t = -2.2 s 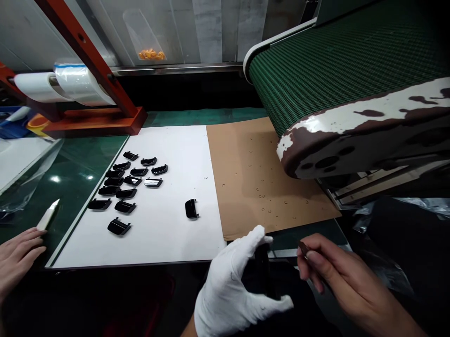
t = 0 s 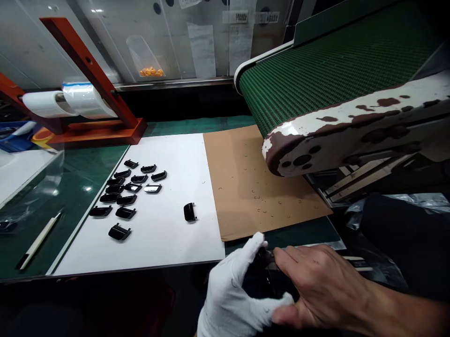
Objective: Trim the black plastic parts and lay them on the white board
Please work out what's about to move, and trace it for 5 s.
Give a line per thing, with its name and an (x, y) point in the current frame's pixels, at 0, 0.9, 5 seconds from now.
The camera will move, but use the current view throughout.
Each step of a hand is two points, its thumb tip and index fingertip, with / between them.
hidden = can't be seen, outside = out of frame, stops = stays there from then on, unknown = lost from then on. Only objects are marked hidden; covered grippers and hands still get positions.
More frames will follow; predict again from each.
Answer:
glossy black plastic part: (263, 271) (259, 266) (202, 210)
cream-handled trimming knife: (271, 256) (294, 259) hidden
left hand: (286, 295)/(259, 233) (290, 301)/(248, 226) unknown
right hand: (276, 323)/(282, 276) (309, 289)/(287, 274) unknown

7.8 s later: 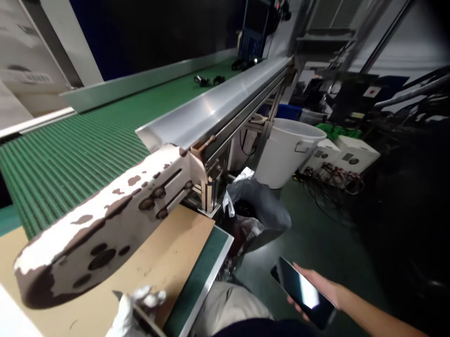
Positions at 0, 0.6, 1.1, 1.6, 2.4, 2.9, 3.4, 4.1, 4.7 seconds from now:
smartphone: (304, 293) (287, 274) (288, 277) (289, 277) (290, 279) (290, 280) (288, 281) (287, 282) (288, 287)
right hand: (290, 268)/(290, 294) (280, 256)/(273, 270) (278, 266)/(273, 274) (280, 265)/(275, 273) (281, 266)/(276, 276) (280, 268)/(275, 275) (278, 268)/(273, 275) (277, 265)/(272, 277) (280, 268)/(275, 278)

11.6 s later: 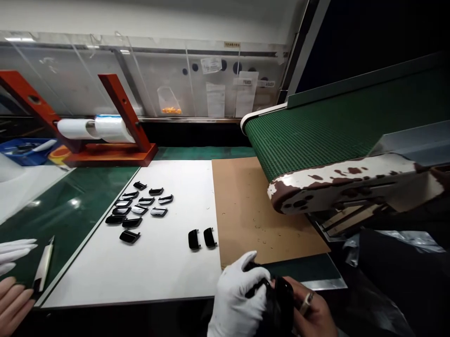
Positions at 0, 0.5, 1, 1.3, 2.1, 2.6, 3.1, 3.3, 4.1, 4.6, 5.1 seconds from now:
glossy black plastic part: (256, 279) (266, 284) (278, 288) (274, 290) (275, 289) (272, 297) (269, 293) (267, 291) (275, 312) (275, 303) (282, 306)
glossy black plastic part: (283, 301) (312, 288) (329, 294) (326, 296) (328, 298) (334, 312) (321, 294) (316, 293) (326, 319) (318, 308) (311, 300)
cream-handled trimming knife: hidden (310, 289) (315, 300) (316, 296) (318, 298) (331, 301) (327, 297) (319, 295) (321, 295) (312, 295) (305, 294)
curved black plastic sprue: (271, 284) (288, 283) (301, 287) (298, 290) (300, 291) (297, 300) (291, 293) (289, 291) (295, 310) (294, 304) (293, 298)
left hand: (264, 283)/(274, 287) (264, 294)/(254, 248) (277, 328)/(254, 252) outside/(266, 248) outside/(264, 254) outside/(265, 250) (300, 335)/(265, 252) (294, 324)/(263, 250) outside/(277, 265) outside/(263, 258) (307, 335)/(281, 269)

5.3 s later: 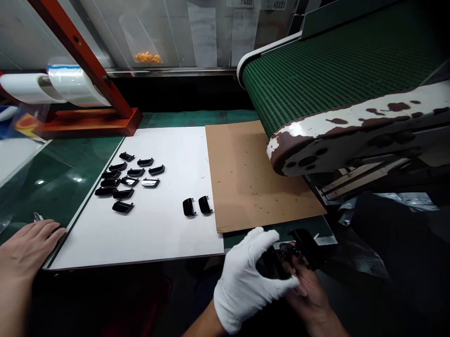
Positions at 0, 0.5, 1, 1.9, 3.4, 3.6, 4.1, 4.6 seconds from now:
glossy black plastic part: (273, 264) (267, 273) (269, 280) (243, 215) (240, 211) stops
glossy black plastic part: (307, 249) (293, 262) (307, 278) (296, 253) (295, 259) (282, 255) (274, 256) (272, 266)
cream-handled trimming knife: (302, 257) (309, 268) (321, 281) (328, 264) hidden (326, 256) (323, 257) (320, 267)
curved black plastic sprue: (288, 251) (279, 265) (286, 275) (322, 264) hidden (298, 249) (287, 250) (289, 255)
left hand: (296, 284)/(278, 236) (284, 290)/(280, 259) (284, 295)/(281, 262) (252, 229)/(248, 192) (329, 302)/(272, 216) (305, 287)/(267, 219) (278, 260)/(280, 221) (284, 272)/(280, 233)
right hand: (291, 253)/(283, 261) (282, 262)/(277, 261) (294, 271)/(289, 269) (312, 256)/(307, 254) unknown

